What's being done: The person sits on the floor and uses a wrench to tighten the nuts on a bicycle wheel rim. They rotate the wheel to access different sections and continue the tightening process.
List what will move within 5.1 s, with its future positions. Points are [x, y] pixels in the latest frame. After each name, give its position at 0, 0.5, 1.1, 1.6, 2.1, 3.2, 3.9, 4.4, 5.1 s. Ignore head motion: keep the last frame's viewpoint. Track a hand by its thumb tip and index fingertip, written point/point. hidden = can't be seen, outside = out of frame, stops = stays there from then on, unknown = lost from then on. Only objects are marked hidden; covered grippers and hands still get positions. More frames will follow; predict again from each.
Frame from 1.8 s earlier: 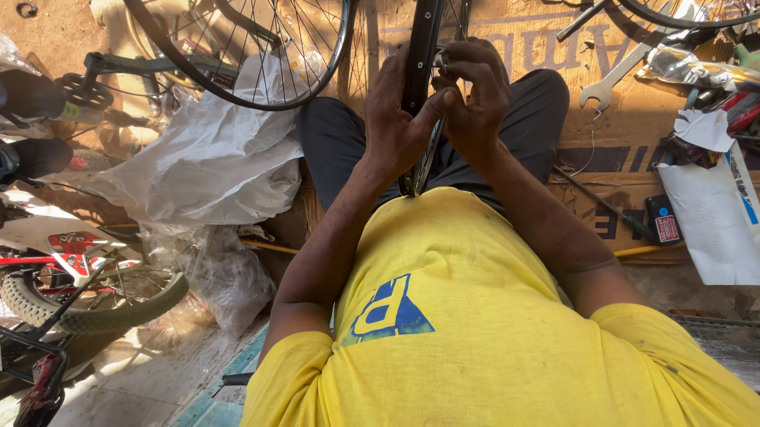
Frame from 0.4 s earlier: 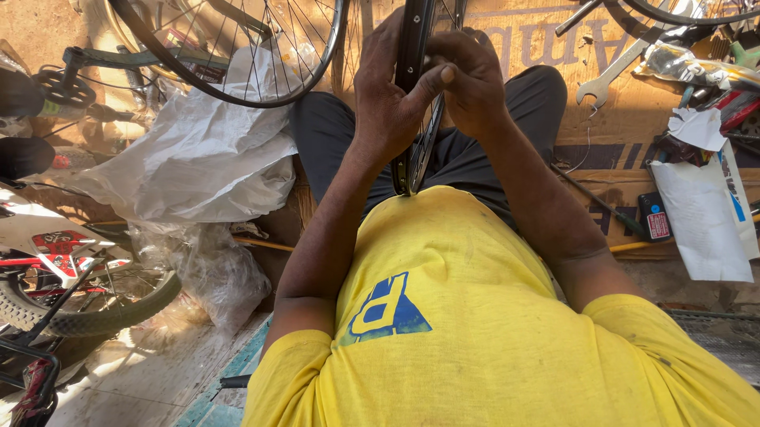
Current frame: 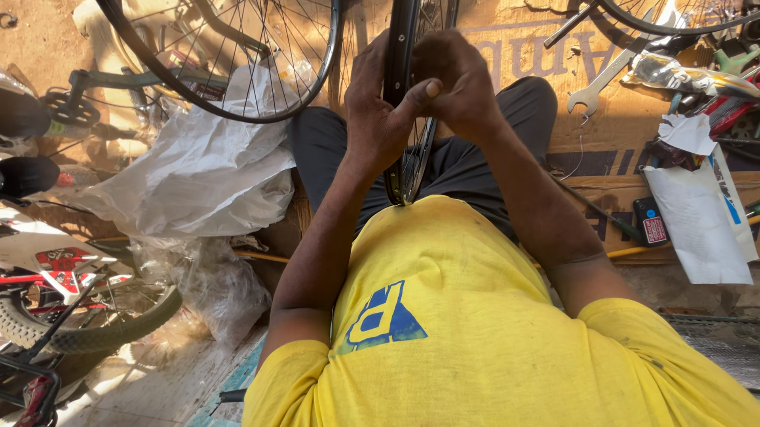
black spoked bicycle wheel: [414, 62] [416, 46] [411, 69] [435, 40] [440, 37] [452, 36] [435, 39] [413, 50] [395, 74]
left hand: [439, 88]/[403, 30] [437, 87]/[399, 30] [429, 91]/[390, 38] [445, 81]/[411, 25] [452, 89]/[414, 31] [446, 76]/[425, 41] [433, 67]/[408, 28] [428, 102]/[376, 39] [429, 105]/[381, 45]
right hand: [403, 96]/[409, 66] [410, 104]/[415, 87] [383, 91]/[386, 82] [410, 88]/[418, 70] [396, 95]/[401, 71] [433, 83]/[406, 55] [402, 94]/[412, 76] [403, 78]/[401, 62] [398, 97]/[401, 74]

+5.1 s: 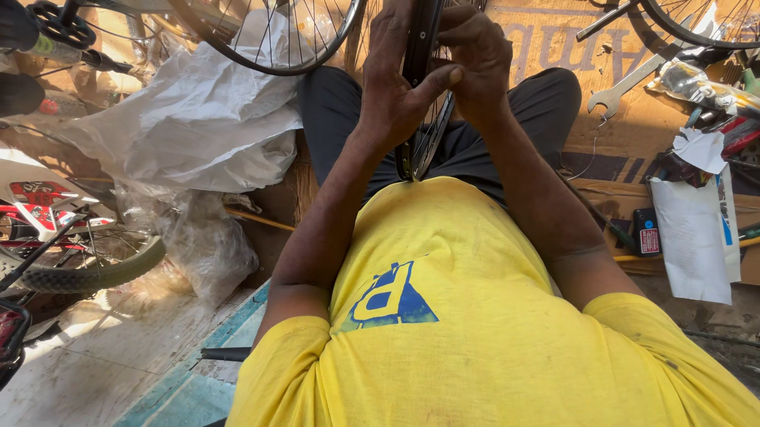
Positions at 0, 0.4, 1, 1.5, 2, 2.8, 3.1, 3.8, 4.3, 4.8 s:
black spoked bicycle wheel: [431, 38] [437, 37] [440, 31] [458, 12] [476, 8] [456, 25] [446, 30] [446, 40] [446, 39] [448, 30]
left hand: [462, 78]/[422, 2] [472, 84]/outside [468, 85]/outside [475, 70]/outside [468, 77]/[435, 0] [454, 85]/[412, 21] [457, 58]/outside [472, 78]/[433, 5] [475, 75]/[442, 3] [474, 53]/outside
right hand: [430, 64]/[439, 39] [410, 46]/[420, 25] [432, 59]/[435, 26] [451, 53]/[436, 19] [421, 72]/[433, 49] [441, 59]/[434, 34] [425, 86]/[430, 63] [406, 64]/[419, 51] [450, 76]/[452, 37] [423, 57]/[444, 38]

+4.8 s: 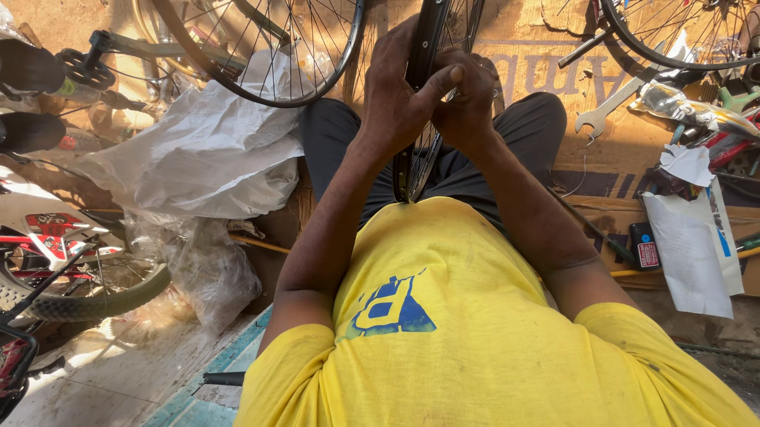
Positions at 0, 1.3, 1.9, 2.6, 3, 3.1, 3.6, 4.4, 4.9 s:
left hand: [458, 78]/[427, 17] [453, 90]/[416, 29] [466, 96]/[432, 28] [451, 116]/[416, 60] [466, 91]/[430, 31] [465, 91]/[430, 31] [465, 97]/[430, 36] [470, 105]/[436, 40] [467, 107]/[434, 44]
right hand: [413, 85]/[431, 67] [422, 112]/[425, 82] [422, 86]/[428, 65] [432, 82]/[443, 73] [450, 87]/[437, 68] [444, 100]/[439, 81] [407, 89]/[416, 72] [459, 96]/[449, 77] [414, 102]/[418, 87]

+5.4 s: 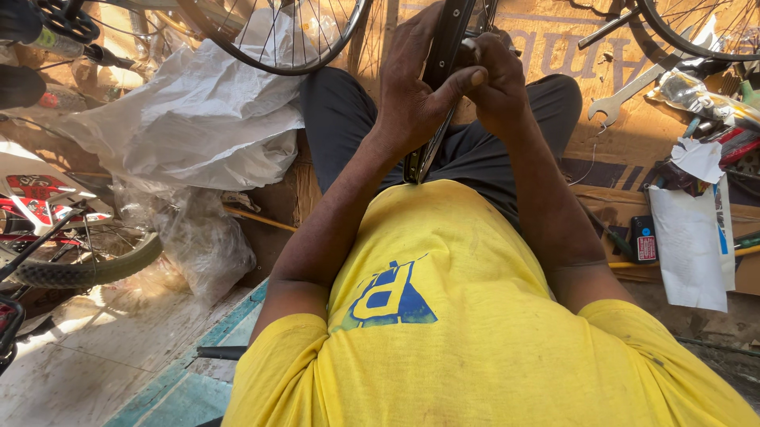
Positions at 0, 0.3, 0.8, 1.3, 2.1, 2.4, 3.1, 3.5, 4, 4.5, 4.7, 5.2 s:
black spoked bicycle wheel: [450, 42] [449, 43] [442, 43] [447, 38] [456, 31] [459, 31] [470, 27] [474, 23] [471, 22] [454, 40] stops
small silver spoke wrench: [469, 46] [475, 44] [484, 41] [494, 38] hidden hidden hidden hidden hidden hidden hidden hidden
left hand: [480, 81]/[449, 6] [476, 78]/[445, 8] [467, 71]/[437, 11] [467, 62]/[441, 12] [478, 75]/[440, 1] [483, 79]/[451, 2] [487, 69]/outside [493, 68]/outside [495, 72]/outside [476, 68]/outside [471, 68]/outside [470, 64]/outside
right hand: [460, 74]/[457, 56] [451, 71]/[445, 49] [451, 62]/[441, 39] [504, 39]/[496, 34] [463, 65]/[438, 38] [430, 59]/[456, 58] [463, 55]/[451, 28] [482, 69]/[458, 46] [477, 70]/[463, 53] [424, 73]/[426, 32] [468, 69]/[445, 42] [409, 72]/[415, 42]

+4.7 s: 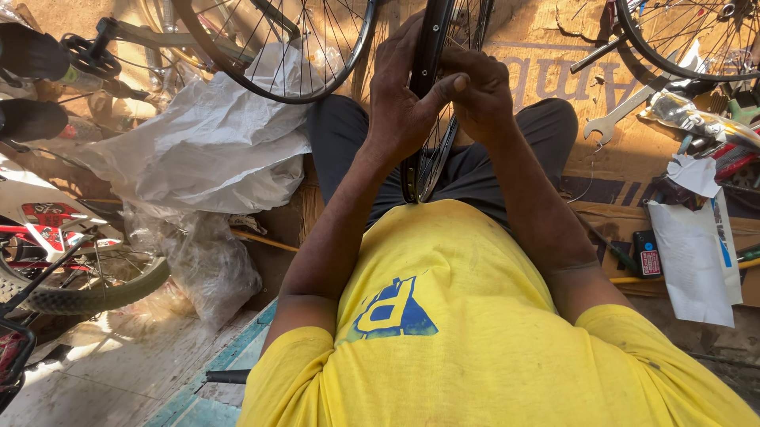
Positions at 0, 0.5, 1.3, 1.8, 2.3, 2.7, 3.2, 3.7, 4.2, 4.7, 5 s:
small silver spoke wrench: hidden hidden hidden hidden [470, 57] hidden hidden hidden hidden [458, 81] [466, 82]
left hand: [462, 87]/[428, 20] [460, 84]/[422, 19] [454, 85]/[416, 22] [462, 88]/[424, 24] [462, 104]/[429, 46] [471, 92]/[430, 28] [478, 96]/[442, 29] [475, 100]/[445, 34] [477, 99]/[447, 33] [474, 106]/[442, 41] [470, 108]/[443, 42]
right hand: [459, 88]/[438, 65] [406, 93]/[411, 66] [423, 88]/[420, 62] [408, 75]/[419, 64] [456, 79]/[466, 68] [461, 70]/[443, 45] [435, 74]/[446, 57] [464, 99]/[443, 59] [448, 105]/[455, 93] [449, 87]/[448, 69] [448, 83]/[445, 67]

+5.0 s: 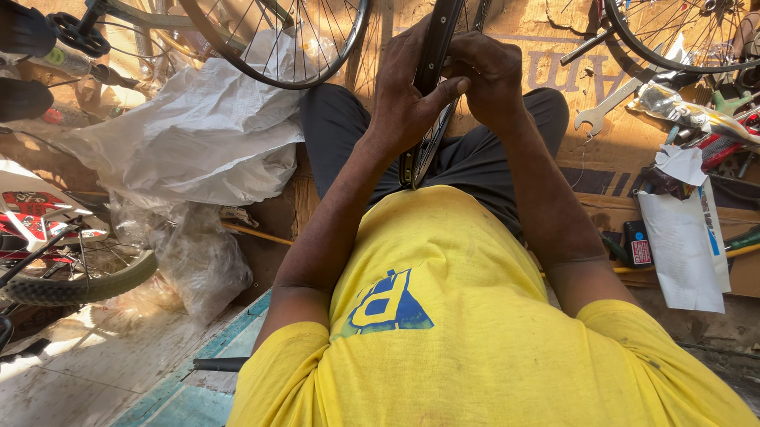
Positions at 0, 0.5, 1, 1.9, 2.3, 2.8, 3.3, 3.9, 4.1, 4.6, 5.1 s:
black spoked bicycle wheel: [443, 47] [461, 46] [452, 43] [444, 47] [446, 49] [445, 48] [452, 49] [449, 39] [450, 40] [447, 47] [453, 53]
small silver spoke wrench: [461, 64] [474, 65] [473, 42] [458, 63] hidden hidden hidden hidden hidden hidden hidden
right hand: [443, 65]/[440, 49] [460, 47]/[457, 39] [479, 41]/[481, 37] [450, 70]/[446, 52] [445, 63]/[433, 41] [425, 81]/[442, 61] [463, 91]/[436, 65] [424, 86]/[420, 79] [442, 90]/[443, 71] [445, 76]/[428, 52] [423, 72]/[439, 62]

